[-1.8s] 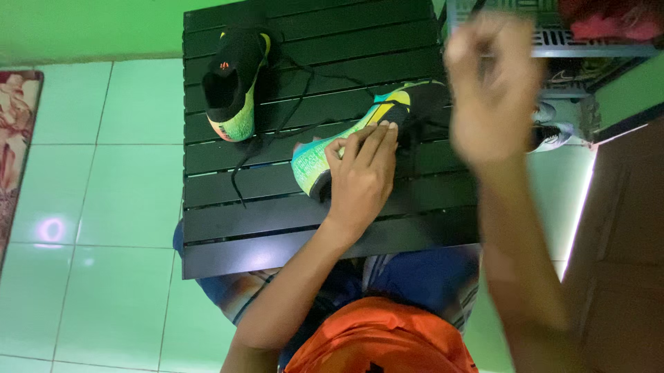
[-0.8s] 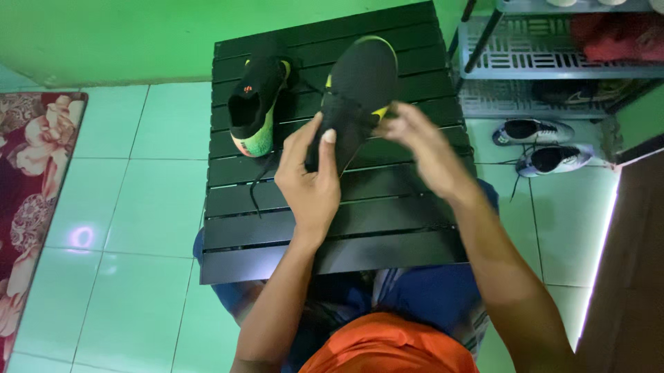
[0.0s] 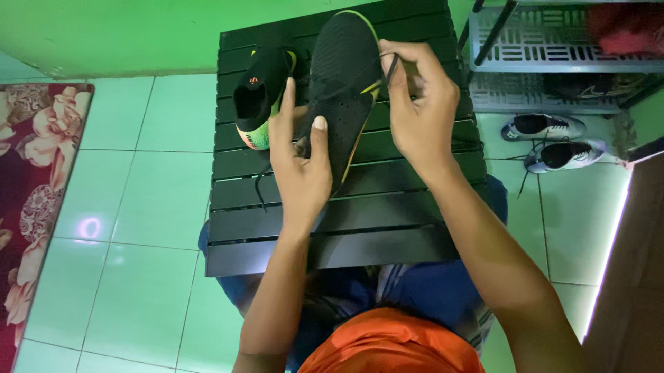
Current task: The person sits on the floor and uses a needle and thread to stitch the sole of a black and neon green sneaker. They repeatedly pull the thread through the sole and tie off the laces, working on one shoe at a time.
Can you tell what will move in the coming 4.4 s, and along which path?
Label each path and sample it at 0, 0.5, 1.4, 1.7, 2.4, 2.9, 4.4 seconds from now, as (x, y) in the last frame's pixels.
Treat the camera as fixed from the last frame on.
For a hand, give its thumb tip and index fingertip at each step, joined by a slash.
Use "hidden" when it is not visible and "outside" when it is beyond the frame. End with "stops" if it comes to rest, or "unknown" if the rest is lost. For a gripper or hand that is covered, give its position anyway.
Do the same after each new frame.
black and neon green sneaker: (341, 98) (360, 105) (359, 104) (376, 102) (397, 95) (390, 99) (382, 94)
black shoelace: (390, 73) (338, 106) (331, 109) (323, 135) (318, 145) (377, 104) (295, 161)
left hand: (321, 122)/(294, 84) (333, 119)/(329, 117) (307, 127)/(311, 131) (284, 140)/(287, 143) (264, 153)/(250, 137) (375, 128)/(368, 103) (359, 127)/(355, 98)
right hand: (393, 64)/(387, 47) (382, 72)/(381, 51) (398, 77)/(370, 83) (414, 70)/(391, 60) (443, 72)/(430, 58) (424, 92)/(416, 86) (402, 96)/(402, 107)

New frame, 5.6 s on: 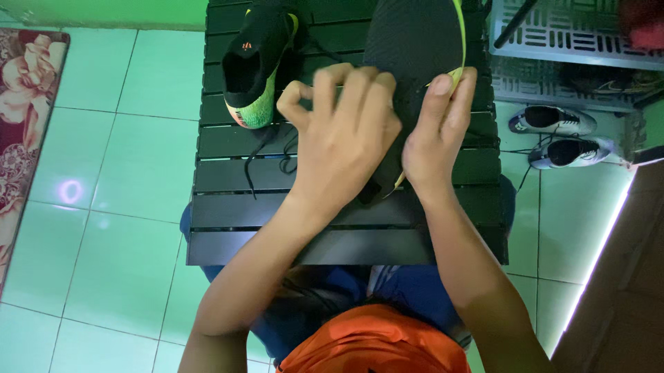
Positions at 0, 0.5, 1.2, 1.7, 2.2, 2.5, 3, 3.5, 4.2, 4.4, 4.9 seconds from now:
black and neon green sneaker: (411, 81) (409, 78) (409, 77) (406, 78) (408, 78) (406, 82) (400, 86) (408, 79) (398, 80) (400, 84) (405, 88)
black shoelace: (288, 155) (285, 158) (287, 159) (286, 158) (289, 158) (286, 160) (381, 78) (400, 83) (380, 98) (388, 106) (402, 112)
left hand: (374, 102)/(381, 80) (378, 94)/(383, 74) (383, 88)/(376, 73) (381, 92)/(374, 78) (369, 102)/(378, 80) (374, 99)/(384, 80) (365, 105)/(369, 68) (356, 106)/(364, 92) (366, 111)/(366, 101) (372, 118)/(372, 107) (378, 133)/(390, 108)
right hand: (441, 79)/(434, 92) (436, 79)/(429, 91) (434, 76)/(427, 87) (432, 78)/(425, 90) (435, 78)/(427, 94) (436, 79)/(428, 92) (436, 79)/(428, 95) (440, 80)/(430, 91) (410, 98)/(395, 86) (407, 103)/(404, 100) (412, 109)/(426, 106)

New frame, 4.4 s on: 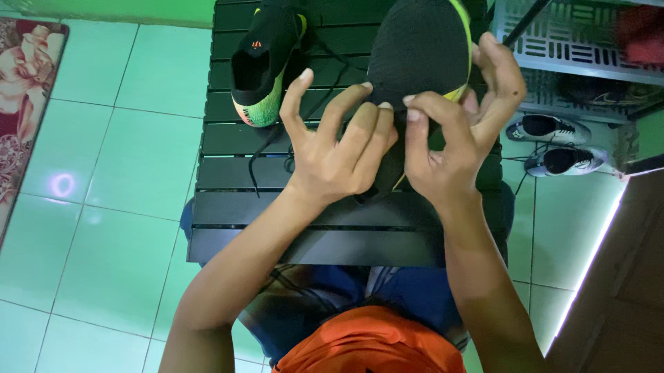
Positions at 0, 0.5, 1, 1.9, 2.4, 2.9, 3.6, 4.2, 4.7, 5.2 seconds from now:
black and neon green sneaker: (411, 85) (416, 89) (418, 87) (415, 90) (418, 97) (421, 95) (424, 97) (432, 102) (449, 102) (438, 106)
black shoelace: (398, 106) (412, 112) (406, 114) (407, 117) (406, 112) (382, 100) (376, 105) (387, 108) (266, 79) (301, 89)
left hand: (382, 117)/(384, 106) (388, 132)/(402, 108) (386, 130)/(395, 114) (390, 125)/(392, 109) (367, 127)/(365, 107) (365, 131)/(362, 114) (360, 137)/(363, 120) (380, 112)/(377, 101) (92, 108)/(97, 130) unknown
right hand: (416, 105)/(413, 101) (421, 110)/(435, 108) (419, 113)/(412, 107) (412, 112)/(424, 110) (425, 107)/(439, 102) (432, 105)/(446, 92) (440, 112)/(486, 56) (466, 92)/(489, 52) (508, 68)/(496, 47) (492, 62)/(473, 56)

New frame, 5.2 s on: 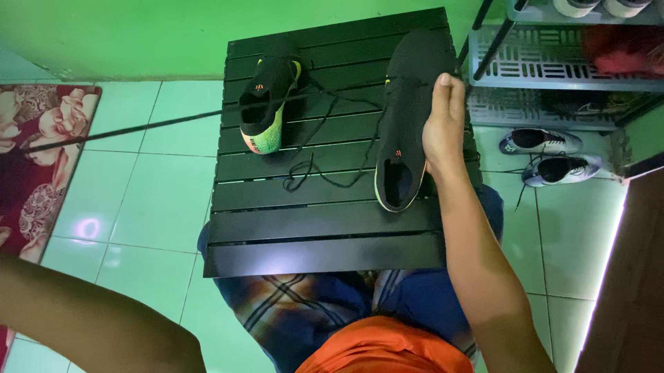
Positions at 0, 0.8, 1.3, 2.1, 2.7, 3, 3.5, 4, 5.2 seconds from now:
black and neon green sneaker: (412, 117) (379, 130) (345, 146) (342, 146) (337, 142) (332, 141) (328, 142) (322, 145) (318, 145)
black shoelace: (296, 108) (356, 114) (295, 129) (291, 158) (312, 172) (333, 160) (342, 155) (342, 157) (332, 158)
right hand: (447, 77)/(436, 76) (402, 88)/(392, 78) (355, 126)/(367, 97) (346, 167)/(370, 136) (355, 156)/(367, 132) (352, 155)/(360, 132) (350, 157)/(355, 133) (349, 160)/(352, 134) (341, 159)/(345, 142)

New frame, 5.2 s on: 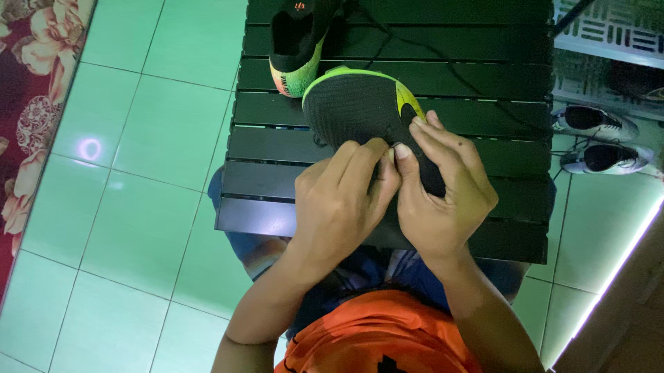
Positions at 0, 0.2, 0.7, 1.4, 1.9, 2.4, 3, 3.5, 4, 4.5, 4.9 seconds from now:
black and neon green sneaker: (371, 122) (367, 122) (361, 122) (362, 122) (363, 119) (391, 126) (411, 137) (427, 145) (435, 146) (433, 140) (423, 141)
black shoelace: (391, 145) (385, 145) (379, 143) (381, 141) (390, 140) (418, 130) (424, 144) (439, 149) (454, 148) (435, 158) (434, 161)
left hand: (390, 157)/(382, 148) (389, 158)/(380, 146) (392, 159)/(377, 149) (374, 151)/(375, 140) (383, 149)/(378, 138) (403, 145)/(324, 67) (389, 130)/(345, 49) (388, 105)/(380, 45) (396, 101)/(389, 45) (401, 115)/(378, 52) (428, 167)/(365, 87)
right hand: (399, 144)/(412, 125) (395, 144)/(408, 126) (390, 148)/(400, 128) (396, 143)/(403, 122) (397, 147)/(405, 126) (431, 131)/(436, 126) (440, 143)/(451, 133) (451, 157)/(460, 137) (480, 150)/(495, 123) (424, 189)/(482, 142) (440, 170)/(473, 147)

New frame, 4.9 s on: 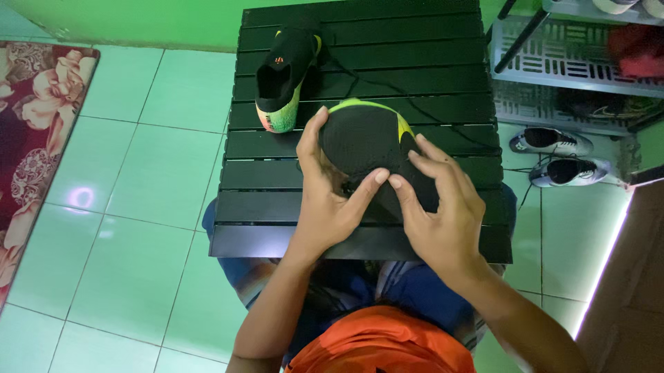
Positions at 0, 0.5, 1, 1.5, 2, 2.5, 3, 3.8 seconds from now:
black and neon green sneaker: (376, 155) (379, 158) (378, 163) (370, 142) (384, 137) (385, 146) (409, 134) (412, 134)
black shoelace: (386, 171) (398, 166) (407, 162) (423, 138) (403, 131) (418, 126) (404, 118) (375, 132)
left hand: (382, 176)/(324, 116) (390, 171)/(331, 114) (356, 146)/(334, 110) (317, 84)/(316, 66) (360, 64)/(374, 47) (381, 61)/(396, 53) (380, 118)/(364, 92) (370, 141)/(363, 149)
right hand: (394, 179)/(416, 158) (399, 174)/(412, 160) (418, 163)/(419, 158) (661, 99)/outside (423, 144)/(428, 138) (477, 141)/(480, 126) (449, 103)/(441, 87) (452, 115)/(452, 92)

